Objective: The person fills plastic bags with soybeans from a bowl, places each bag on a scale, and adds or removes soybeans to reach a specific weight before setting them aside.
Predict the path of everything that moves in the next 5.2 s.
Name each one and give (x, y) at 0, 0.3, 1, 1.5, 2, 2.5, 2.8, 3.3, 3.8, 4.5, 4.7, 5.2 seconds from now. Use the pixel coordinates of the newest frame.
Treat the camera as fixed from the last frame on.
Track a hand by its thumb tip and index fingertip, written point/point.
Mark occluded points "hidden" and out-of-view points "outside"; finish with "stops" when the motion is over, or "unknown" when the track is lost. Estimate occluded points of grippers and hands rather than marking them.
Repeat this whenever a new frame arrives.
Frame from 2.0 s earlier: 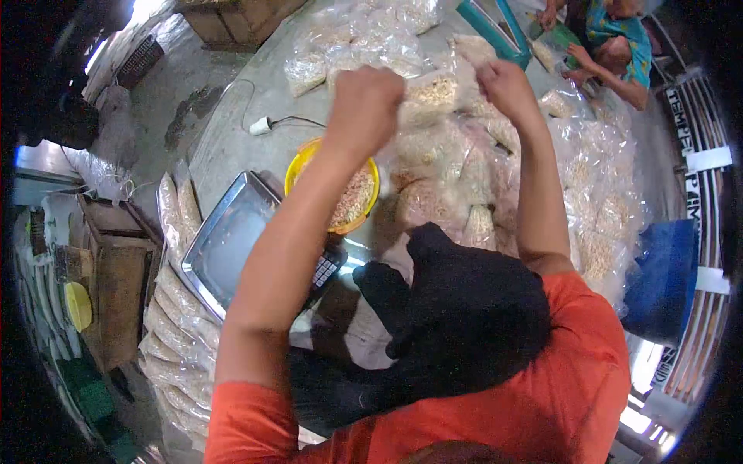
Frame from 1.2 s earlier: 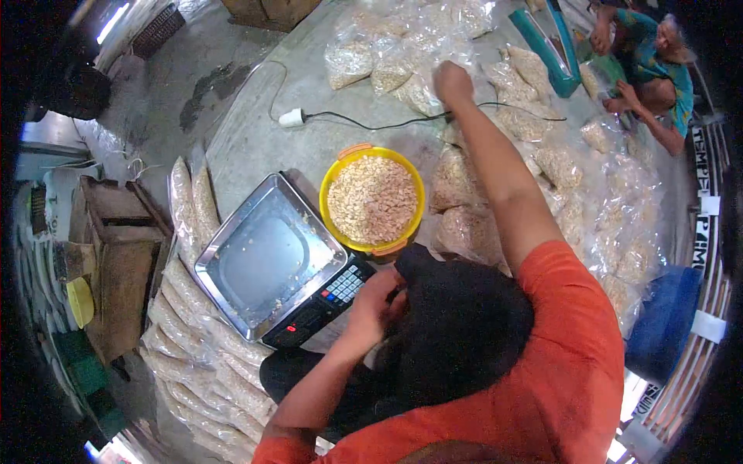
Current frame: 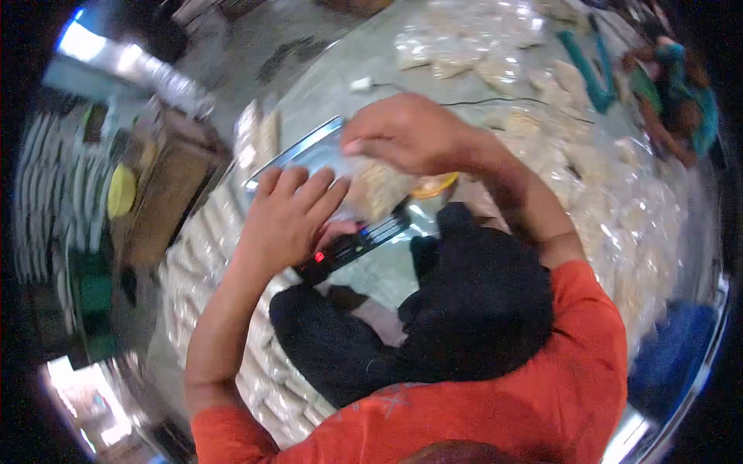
clear plastic bag of soybeans: (378, 189) (341, 162) (301, 170) (306, 181) stops
left hand: (346, 221)/(344, 176) (293, 183)/(294, 160) (311, 222)/(314, 208) (392, 258)/(379, 243) (414, 275)/(402, 280) (412, 274)/(399, 277) (411, 272)/(404, 272) (412, 272)/(403, 277) (413, 274)/(402, 280) (412, 269)/(403, 274) (415, 270)/(401, 280) (413, 269)/(396, 282)
right hand: (354, 148)/(353, 144) (294, 126)/(299, 125) (309, 201)/(298, 193) (360, 166)/(356, 148) (414, 165)/(422, 149) (350, 181)/(349, 160) (321, 197)/(307, 188) (413, 154)/(407, 143) (398, 145)/(399, 137) (358, 147)/(356, 141) (407, 146)/(413, 141) (401, 147)/(405, 134)

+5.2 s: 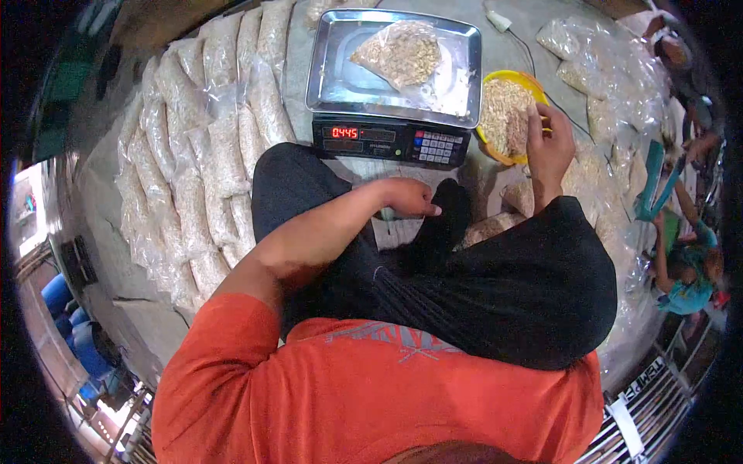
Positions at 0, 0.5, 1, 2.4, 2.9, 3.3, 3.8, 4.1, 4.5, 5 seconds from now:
clear plastic bag of soybeans: (399, 55) (399, 55) (399, 55) (658, 252) (633, 244) hidden hidden hidden hidden hidden
clear plastic bag of soybeans: (602, 117) (602, 117) (602, 117) (602, 117) (602, 117) (602, 121) (625, 133) (618, 136) (526, 127) (419, 25)
left hand: (441, 211)/(411, 210) (441, 210)/(422, 207) (456, 192)/(463, 172) (533, 236)/(560, 219) (468, 248)/(474, 230) (448, 233)/(452, 215) (508, 228)/(515, 209) (580, 178)/(606, 148) (516, 206)/(552, 173) (421, 58)/(429, 55)
right hand: (529, 108)/(538, 102) (518, 109)/(525, 105) (514, 101)/(534, 83) (682, 265)/(681, 263) (641, 221)/(644, 223) (621, 131)/(618, 137) (653, 124)/(648, 130) (675, 145)/(668, 150) (577, 99)/(576, 108) (470, 14)/(474, 18)

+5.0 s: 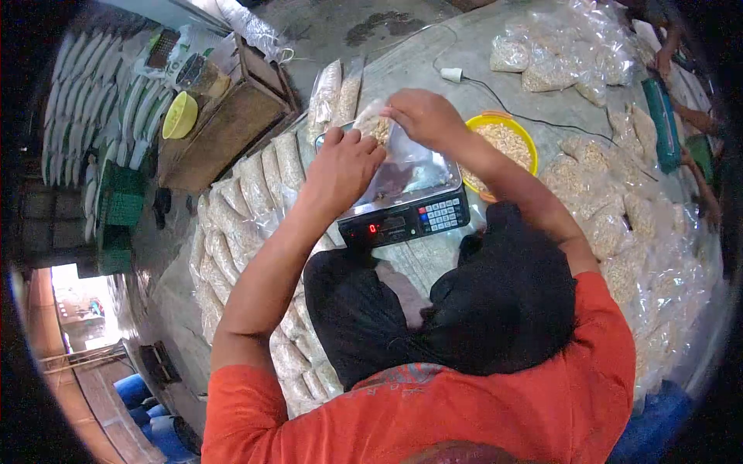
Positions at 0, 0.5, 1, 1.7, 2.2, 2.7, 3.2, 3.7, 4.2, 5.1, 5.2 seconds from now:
clear plastic bag of soybeans: (375, 128) (383, 149) (383, 154) (383, 154) (383, 154) (383, 154) (391, 150) (651, 169) (668, 212) hidden hidden
clear plastic bag of soybeans: (590, 88) (590, 88) (590, 88) (590, 88) (590, 88) (590, 88) (590, 88) (590, 88) (590, 88) (599, 97) (598, 103)
left hand: (370, 163)/(377, 157) (388, 191)/(392, 181) (447, 260)/(442, 239) (460, 282)/(447, 282) (461, 276)/(449, 273) (446, 239)/(443, 221) (388, 181)/(384, 176) (500, 244)/(506, 222) (475, 276)/(483, 256) (491, 244)/(502, 219) (501, 215)/(511, 188)
right hand: (384, 111)/(393, 109) (423, 142)/(427, 117) (470, 134)/(481, 112) (493, 166)/(497, 144) (494, 145)/(501, 137) (492, 145)/(497, 137) (439, 134)/(440, 133) (687, 148)/(686, 149) (671, 188)/(673, 190) (607, 69)/(608, 66) (610, 71)/(608, 64)

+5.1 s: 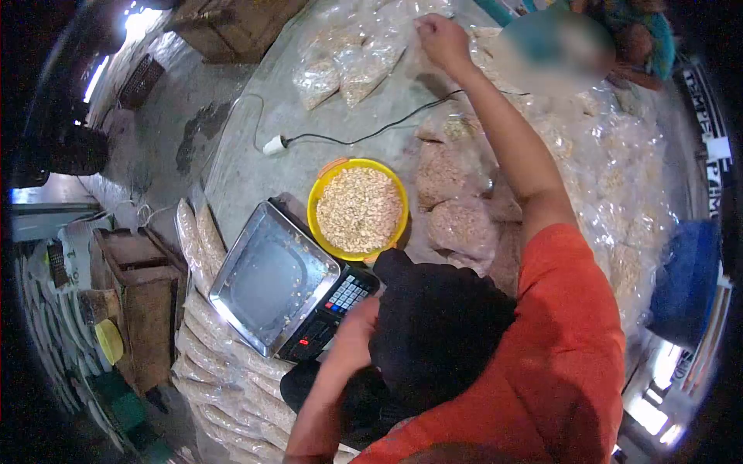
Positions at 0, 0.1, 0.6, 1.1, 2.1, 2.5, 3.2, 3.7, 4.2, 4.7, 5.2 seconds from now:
clear plastic bag of soybeans: (427, 60) (424, 78) (356, 350) (254, 298) (273, 282) (239, 276) (273, 263) stops
left hand: (395, 325)/(391, 293) (382, 303)/(375, 269) (310, 344)/(300, 338) (235, 337)/(231, 337) (280, 346)/(278, 337) (224, 350)/(224, 340) (328, 362)/(316, 354) (394, 344)/(387, 343) (391, 341)/(385, 342) (394, 342)/(386, 340) (393, 339)/(385, 336)
right hand: (417, 24)/(418, 19) (414, 33)/(410, 24) (333, 370)/(325, 350) (231, 314)/(228, 296) (262, 278)/(251, 259) (226, 269)/(235, 259) (310, 241)/(312, 221) (352, 229)/(348, 209) (348, 234)/(338, 216) (354, 201)/(349, 198) (270, 302)/(259, 290)

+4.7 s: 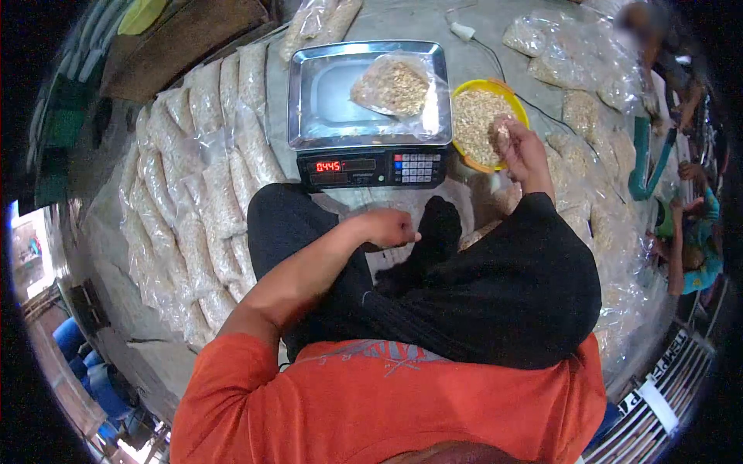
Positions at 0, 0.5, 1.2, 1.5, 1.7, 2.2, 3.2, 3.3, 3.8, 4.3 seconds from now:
clear plastic bag of soybeans: (392, 87) (392, 87) (392, 87) (392, 87) (392, 87) (392, 87) (524, 157) (569, 191) (650, 227) hidden
left hand: (419, 237)/(403, 232) (418, 235)/(402, 229) (422, 232)/(405, 229) (421, 230)/(404, 228) (419, 230)/(404, 228) (424, 229)/(416, 225) (510, 175)/(523, 165) (517, 211)/(537, 196) (449, 252)/(469, 239) (452, 234)/(462, 220)
right hand: (510, 118)/(503, 114) (427, 96)/(423, 79) (496, 129)/(502, 128) (520, 111)/(529, 110) (501, 131)/(506, 131) (502, 123)/(509, 114) (600, 155)/(593, 155) (630, 192)/(624, 190) (671, 240)/(670, 241) (619, 137)/(621, 135)

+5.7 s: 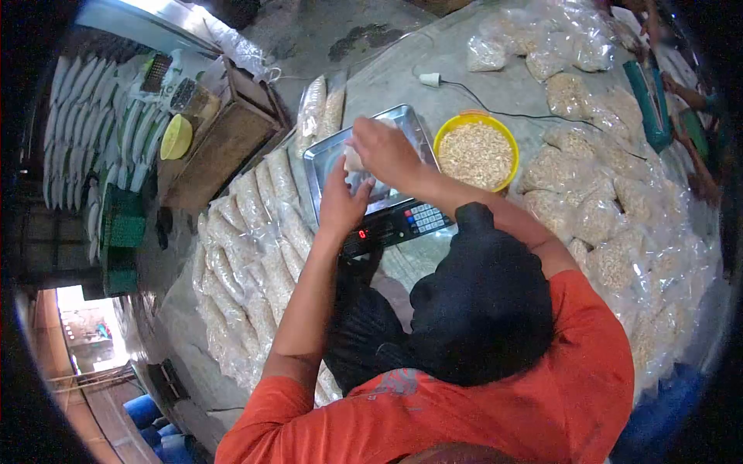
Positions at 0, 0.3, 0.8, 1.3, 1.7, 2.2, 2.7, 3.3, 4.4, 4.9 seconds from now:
clear plastic bag of soybeans: (360, 162) (372, 158) (378, 161) stops
left hand: (372, 179)/(344, 154) (382, 188)/(344, 170) (360, 190)/(341, 172) (388, 208)/(387, 201) (435, 273)/(428, 271) (438, 266)/(431, 270) (437, 266)/(430, 270) (439, 263)/(430, 270) stops
right hand: (351, 139)/(363, 132) (389, 169)/(390, 135) (414, 143)/(419, 142) (441, 147)/(446, 132) (465, 165)/(466, 139) (466, 162)/(462, 144) (479, 139)/(476, 139) (391, 166)/(390, 161) (423, 193)/(412, 181) (441, 191)/(432, 187)

